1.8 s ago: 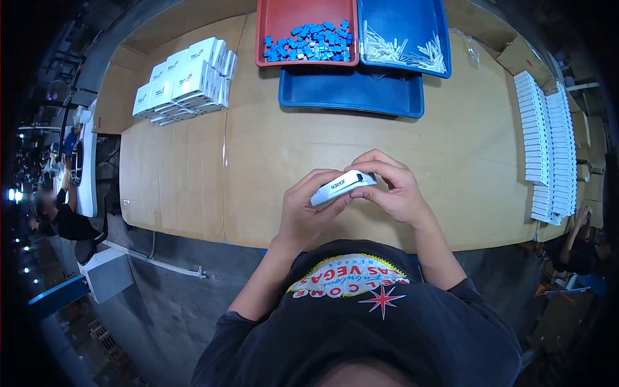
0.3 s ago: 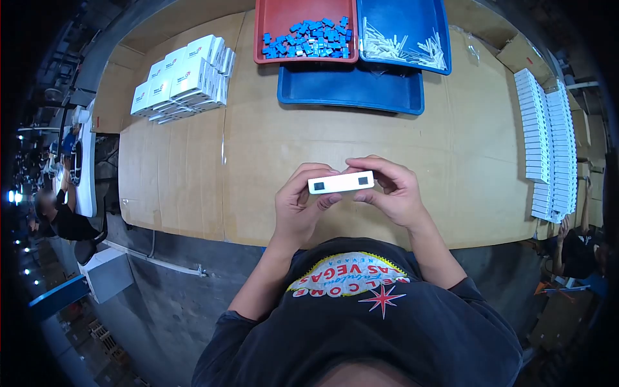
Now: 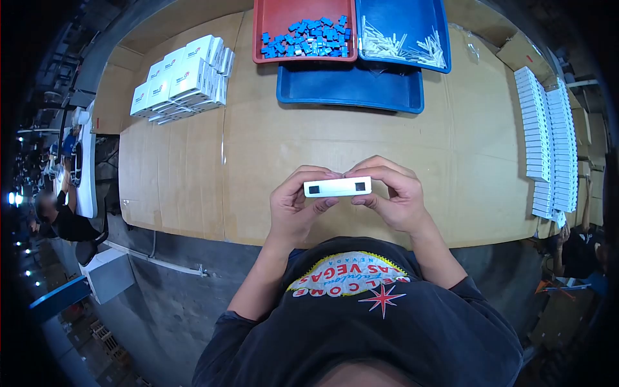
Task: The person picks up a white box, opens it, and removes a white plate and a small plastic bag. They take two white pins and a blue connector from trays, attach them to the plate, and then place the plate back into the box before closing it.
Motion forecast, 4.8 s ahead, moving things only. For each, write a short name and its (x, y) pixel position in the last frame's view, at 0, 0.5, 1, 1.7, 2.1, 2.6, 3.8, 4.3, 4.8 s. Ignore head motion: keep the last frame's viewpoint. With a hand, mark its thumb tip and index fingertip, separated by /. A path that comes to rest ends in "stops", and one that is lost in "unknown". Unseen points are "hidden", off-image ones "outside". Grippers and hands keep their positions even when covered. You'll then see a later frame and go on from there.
white plastic box: (338, 187) (335, 188) (328, 186) (335, 181) (320, 165) (332, 183) (343, 177) (333, 174) (342, 181)
left hand: (336, 200)/(331, 177) (325, 199)/(321, 173) (317, 181)/(316, 143) (322, 176)/(296, 140) (339, 190)/(295, 144) (326, 185)/(303, 140) (338, 172)/(355, 169) (335, 171)/(330, 140) (359, 195)/(339, 148)
right hand: (351, 202)/(351, 177) (344, 205)/(346, 180) (328, 211)/(330, 169) (362, 154)/(333, 150) (355, 157)/(340, 150) (346, 194)/(333, 168) (357, 208)/(342, 153) (341, 202)/(336, 147) (352, 178)/(338, 154)

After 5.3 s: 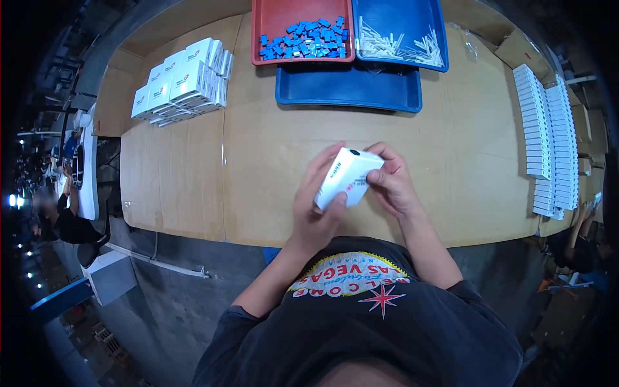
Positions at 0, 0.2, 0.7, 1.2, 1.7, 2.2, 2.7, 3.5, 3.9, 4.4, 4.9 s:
white plastic box: (347, 177) (353, 172) (335, 196) (340, 191) (335, 174) (340, 182) (336, 178) (344, 176) (333, 172) (339, 175) (414, 150)
left hand: (344, 194)/(337, 154) (346, 194)/(335, 158) (329, 206)/(323, 182) (336, 203)/(331, 172) (329, 188)/(322, 160) (333, 192)/(331, 177) (328, 187)/(320, 158) (344, 194)/(318, 141) (343, 192)/(303, 143) (349, 199)/(322, 146) (359, 201)/(344, 151)
right hand: (368, 175)/(366, 156) (358, 188)/(362, 159) (350, 212)/(347, 188) (354, 200)/(344, 179) (350, 188)/(349, 169) (346, 191)/(346, 175) (349, 193)/(351, 173) (353, 184)/(357, 171) (348, 190)/(339, 166) (351, 211)/(342, 149) (409, 163)/(425, 131)

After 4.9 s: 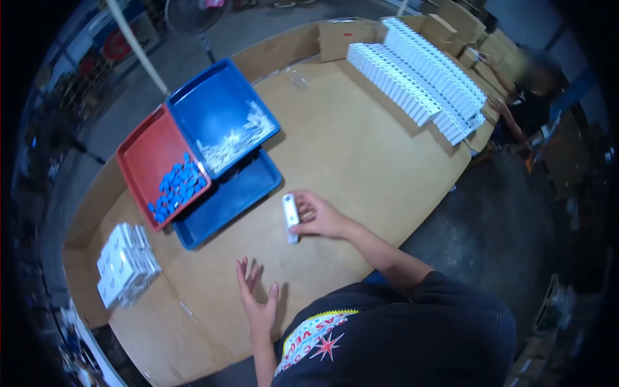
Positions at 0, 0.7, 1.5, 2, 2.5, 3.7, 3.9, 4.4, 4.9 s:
white plastic box: (291, 217) (439, 120) (432, 122) stops
white box base plate: hidden hidden hidden hidden hidden (82, 244) (79, 253) (238, 289) (244, 279)
white box lid: hidden hidden hidden hidden hidden (80, 242) (76, 251) (237, 285) (249, 272)
left hand: (277, 286)/(240, 262) (275, 283)/(265, 267) (277, 280)/(269, 268) (264, 284)/(253, 272) (177, 313)/(174, 308) (181, 309)/(179, 305) (182, 308)/(180, 304) (216, 298)/(233, 287) (228, 272)/(251, 258)
right hand: (292, 231)/(290, 195) (425, 121)/(448, 119) (422, 124)/(436, 123) (376, 159)/(382, 147) (188, 264)/(182, 259) (85, 246)/(82, 236) (82, 252)/(76, 241) (237, 285)/(227, 265) (246, 279)/(231, 255)

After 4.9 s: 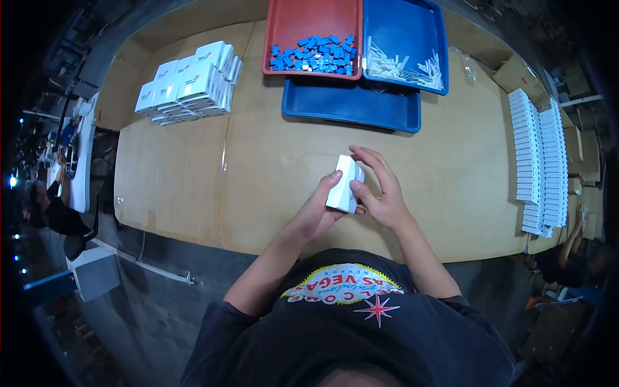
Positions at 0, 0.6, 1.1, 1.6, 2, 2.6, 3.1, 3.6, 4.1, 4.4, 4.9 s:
white box base plate: (340, 185) (335, 185) (333, 185) (329, 184) (322, 183) (313, 178) (312, 182) (314, 178) (315, 185) (310, 184) (311, 191)
white box lid: (352, 182) (343, 185) (338, 184) (335, 183) (331, 183) (318, 177) (318, 181) stops
left hand: (329, 166)/(357, 171) (328, 174)/(346, 175) (325, 175)/(344, 175) (322, 173)/(339, 172) (315, 172)/(328, 166) (313, 177)/(305, 151) (313, 185)/(304, 155) (324, 194)/(301, 152) (330, 201)/(306, 154) (313, 204)/(304, 161) (304, 205)/(307, 165)
right hand: (349, 187)/(353, 154) (333, 208)/(335, 163) (334, 205)/(335, 167) (337, 201)/(333, 166) (341, 186)/(332, 159) (321, 199)/(319, 170) (325, 199)/(319, 172) (342, 172)/(327, 167) (320, 192)/(318, 167) (316, 196)/(313, 173) (320, 197)/(313, 174)

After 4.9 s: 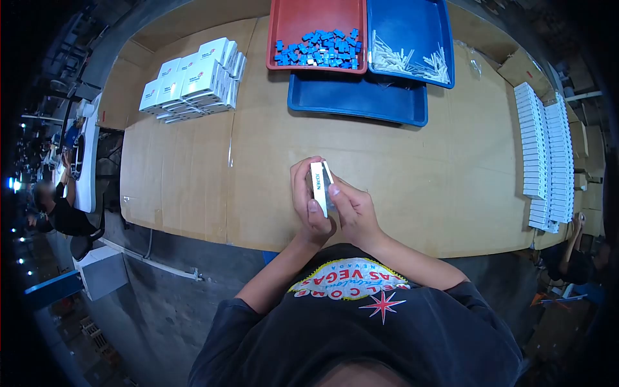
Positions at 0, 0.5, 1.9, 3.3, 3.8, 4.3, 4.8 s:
white box base plate: (318, 186) (317, 174) (351, 169) (326, 173) (322, 170) (329, 173) (328, 166)
white box lid: (328, 176) (328, 175) (360, 165) (334, 173) (331, 168) (340, 168) (337, 166)
left hand: (312, 200)/(314, 160) (315, 195)/(311, 149) (358, 183)/(329, 148) (326, 169)/(337, 168) (324, 166)/(323, 147) (342, 190)/(318, 137) (317, 168)/(326, 140)
right hand: (328, 191)/(321, 169) (335, 183)/(329, 164) (388, 174)/(351, 146) (345, 193)/(340, 168) (350, 174)/(343, 155) (343, 175)/(334, 163) (330, 197)/(338, 161)

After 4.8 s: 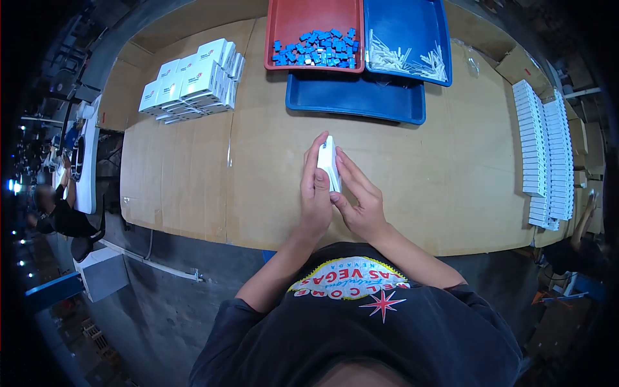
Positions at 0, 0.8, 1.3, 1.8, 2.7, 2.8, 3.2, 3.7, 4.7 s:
white box base plate: (326, 164) (328, 171) (325, 163) (317, 174) (330, 163) stops
white box lid: (335, 164) (343, 161) (365, 151) (378, 173) (368, 172) stops
small clear plastic bag: hidden hidden hidden hidden hidden hidden hidden (363, 152) (347, 162)
left hand: (315, 166)/(324, 139) (309, 165)/(326, 138) (301, 156)/(317, 137) (306, 197)/(310, 180) (340, 200)/(335, 181) (341, 202)/(336, 182) (342, 204)/(337, 181) (343, 165)/(350, 163) (318, 154)/(330, 155)
right hand: (328, 195)/(336, 159) (346, 183)/(345, 156) (371, 158)/(374, 131) (380, 194)/(387, 175) (391, 131)/(392, 119) (393, 113)/(393, 103) (389, 96)/(387, 86) (379, 153)/(380, 152) (368, 148)/(358, 152)

